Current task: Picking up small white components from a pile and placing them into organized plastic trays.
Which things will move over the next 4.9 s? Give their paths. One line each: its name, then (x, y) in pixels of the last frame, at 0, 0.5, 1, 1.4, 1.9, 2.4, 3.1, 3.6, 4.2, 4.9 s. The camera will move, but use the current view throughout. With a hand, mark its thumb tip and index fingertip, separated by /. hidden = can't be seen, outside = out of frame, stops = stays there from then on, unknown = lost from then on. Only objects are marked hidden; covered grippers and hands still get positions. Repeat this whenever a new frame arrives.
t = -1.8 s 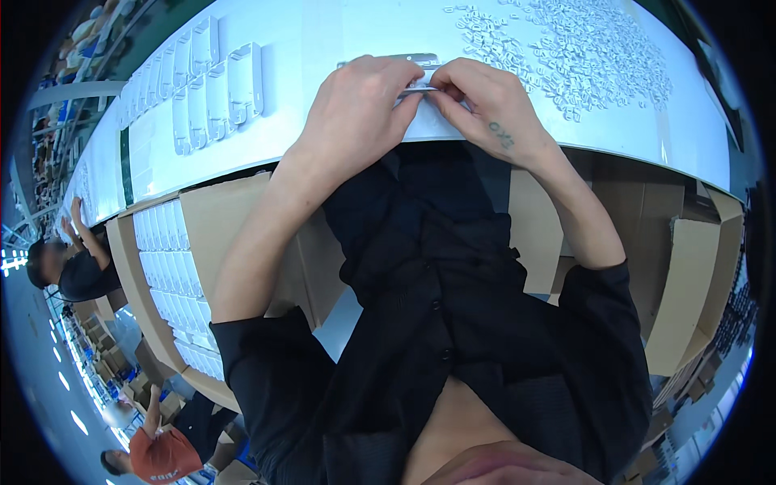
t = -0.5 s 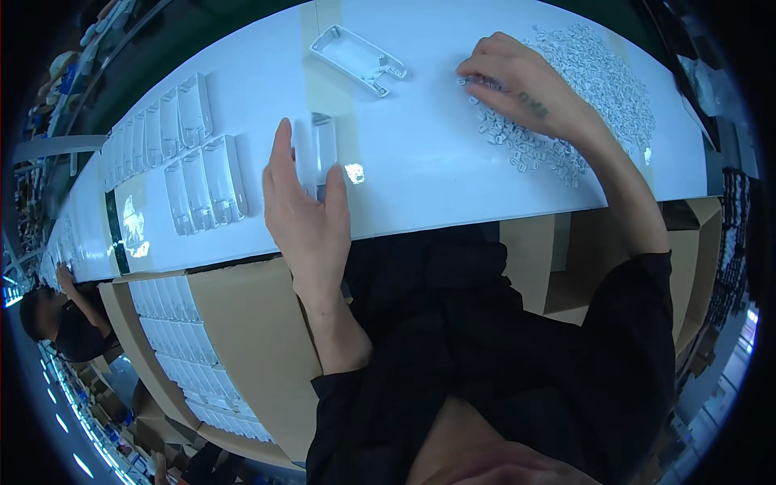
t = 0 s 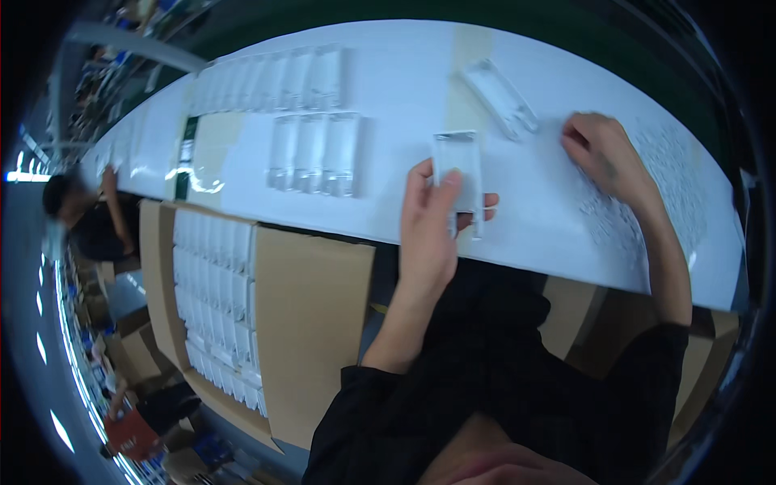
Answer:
white plastic housing: (458, 179) (453, 175) (464, 162) (472, 164) (482, 216) (421, 175) (428, 176) (423, 172) (476, 180) (463, 173)
left hand: (452, 176)/(450, 163) (423, 172)/(452, 156) (464, 163)/(474, 137) (479, 167)/(482, 136) (495, 182)/(491, 145) (449, 209)/(422, 157) (392, 197)/(405, 159) (398, 186)/(413, 154) (456, 188)/(460, 159) (456, 188)/(465, 155)
right hand: (568, 144)/(572, 143) (570, 138)/(570, 137) (496, 202)/(491, 208) (496, 207)/(489, 210) (519, 211)/(506, 203) (461, 232)/(454, 219) (567, 152)/(571, 147) (586, 148)/(588, 153) (504, 168)/(496, 174) (485, 158)/(480, 161)

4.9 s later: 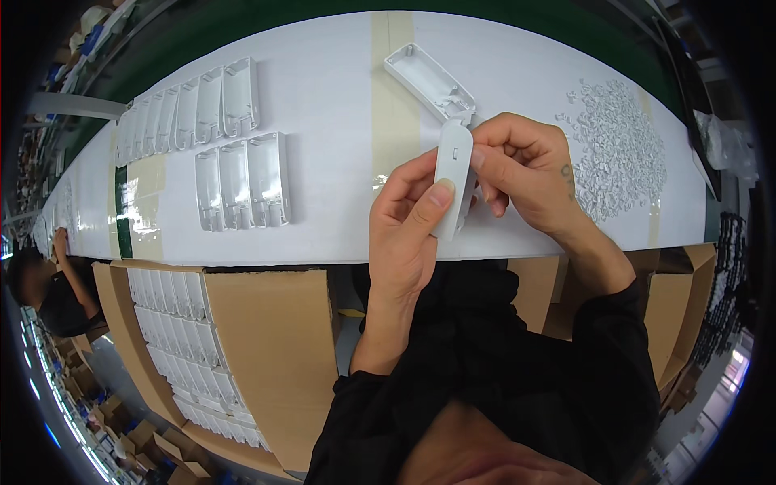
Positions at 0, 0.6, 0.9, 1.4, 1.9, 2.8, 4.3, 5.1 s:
white plastic housing: (453, 179) (361, 139) outside (246, 3) (200, 30) stops
white plastic housing: (268, 179) (268, 179) (268, 179) (268, 179) (347, 236) (360, 200) (499, 154) (503, 158)
left hand: (440, 193)/(441, 154) (393, 162)/(391, 130) (383, 167)/(379, 134) (389, 197)/(389, 175) (314, 264)/(359, 224) (343, 218)/(358, 182) (498, 160)/(489, 129) (506, 167)/(495, 135)
right hand: (469, 157)/(463, 161) (387, 105)/(394, 121) (343, 22)/(349, 38) (314, 97)/(334, 90) (358, 188)/(348, 175) (569, 127)/(568, 121) (507, 204)/(501, 207) (502, 206)/(499, 208)

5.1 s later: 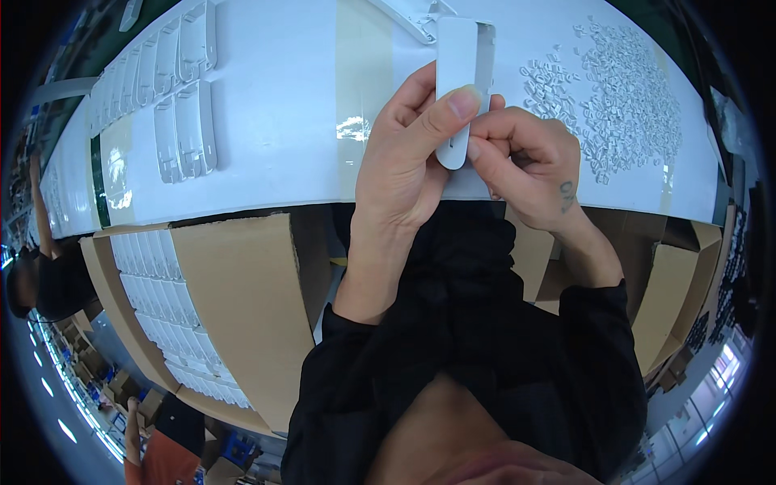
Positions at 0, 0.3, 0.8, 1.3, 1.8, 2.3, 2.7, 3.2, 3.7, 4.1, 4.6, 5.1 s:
white plastic housing: (463, 87) (465, 86) (446, 77) (449, 126) (456, 129) (461, 137) (414, 123) (349, 124) (357, 110) (408, 92) (398, 103) (341, 78)
left hand: (468, 99)/(461, 64) (473, 98)/(466, 64) (464, 104)/(440, 63) (456, 163)/(467, 136) (461, 165)/(471, 159) (442, 141)/(443, 109) (389, 139)/(378, 117) (325, 134)/(333, 104) (316, 127)/(344, 93) (412, 126)/(392, 77) (429, 139)/(399, 82) (406, 106)/(386, 62)
right hand: (471, 149)/(466, 151) (473, 148)/(468, 148) (468, 161)/(463, 147) (497, 170)/(495, 164) (502, 168)/(504, 164) (571, 58)/(572, 58) (556, 57)/(560, 59) (560, 49)/(562, 51) (562, 61)/(566, 66) (446, 65)/(438, 69) (429, 76)/(415, 79) (403, 51)/(393, 63)

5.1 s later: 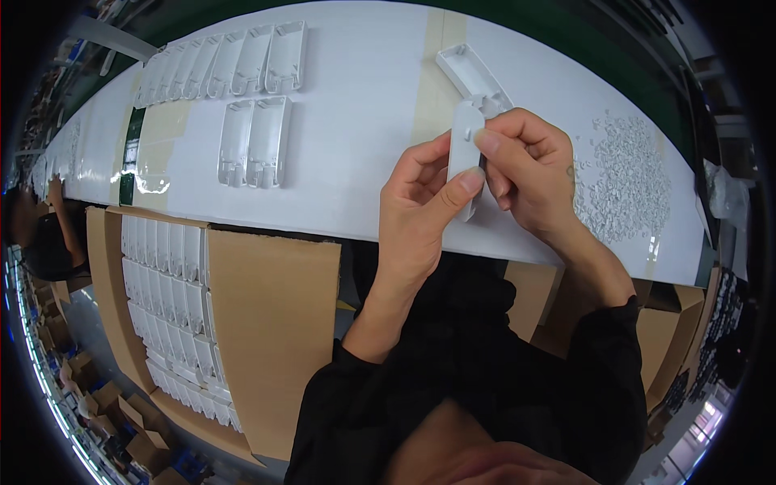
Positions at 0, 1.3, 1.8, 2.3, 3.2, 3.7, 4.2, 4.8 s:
white plastic housing: (467, 158) outside stops
white plastic housing: (473, 78) (480, 95) (495, 125) (494, 125) (496, 101) (431, 134) (425, 136) (448, 131)
left hand: (470, 179)/(456, 139) (470, 116)/(486, 94) (504, 132)/(500, 117) (510, 129)/(498, 116) (523, 104)/(493, 91) (418, 128)/(432, 131) (409, 133)/(416, 127) (455, 135)/(448, 117)
right hand: (483, 139)/(471, 145) (504, 132)/(510, 121) (530, 130)/(520, 111) (525, 116)/(509, 103) (544, 147)/(538, 135) (579, 160)/(579, 159) (574, 160)/(577, 160) (572, 159)/(574, 158)

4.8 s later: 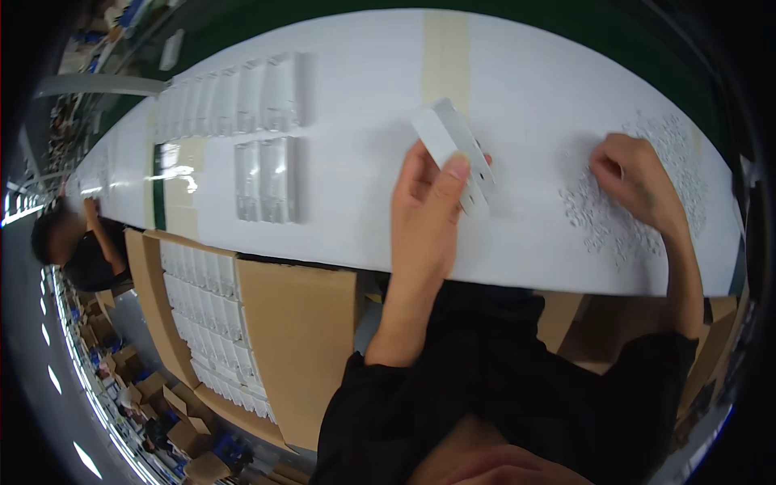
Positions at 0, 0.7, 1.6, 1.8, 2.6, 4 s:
white plastic housing: (453, 155) (504, 165) (504, 178) (482, 157) hidden (423, 174)
left hand: (458, 163)/(456, 135) (510, 177)/(508, 136) (504, 186)/(490, 135) (504, 178)/(508, 173) (507, 196)/(503, 191) (392, 167)/(414, 152)
right hand: (601, 169)/(602, 169) (521, 222)/(518, 226) (527, 192)/(530, 192) (520, 187)/(519, 182) (541, 195)/(536, 188) (579, 153)/(577, 143)

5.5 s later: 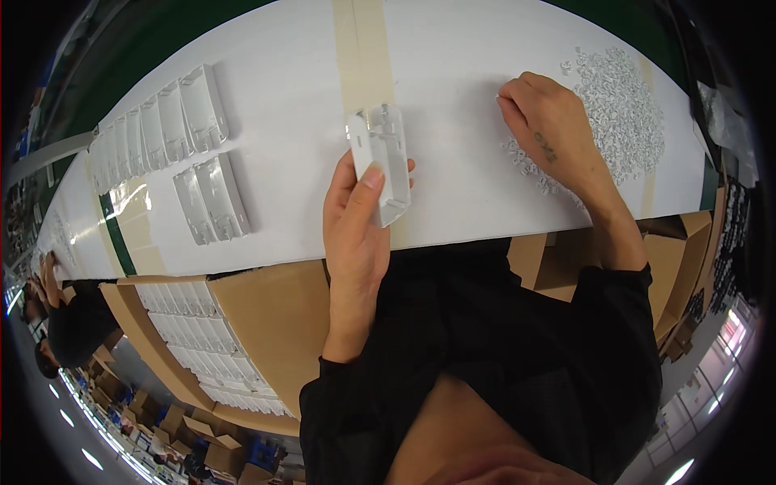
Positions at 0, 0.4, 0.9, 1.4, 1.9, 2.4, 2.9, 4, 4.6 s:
white plastic housing: (380, 164) (397, 159) (390, 171) (263, 35) (200, 0) stops
white plastic housing: (194, 206) (194, 206) (194, 206) (194, 206) (245, 197) (270, 180) (266, 214) (443, 131) (436, 125)
white plastic housing: (223, 198) (223, 198) (223, 198) (223, 198) (276, 187) (327, 176) stops
left hand: (374, 174)/(378, 140) (412, 176)/(394, 136) (418, 185)/(402, 137) (274, 177)/(230, 160) (260, 221)/(237, 212) (267, 183)/(257, 174) (233, 234)/(246, 188) (446, 135)/(443, 98) (446, 135)/(443, 103)
right hand: (515, 103)/(509, 101) (447, 127)/(446, 132) (417, 146)/(412, 154) (245, 5)/(262, 13) outside (549, 98)/(543, 87) (540, 97)/(542, 100) (463, 180)/(460, 182) (458, 191)/(460, 186)

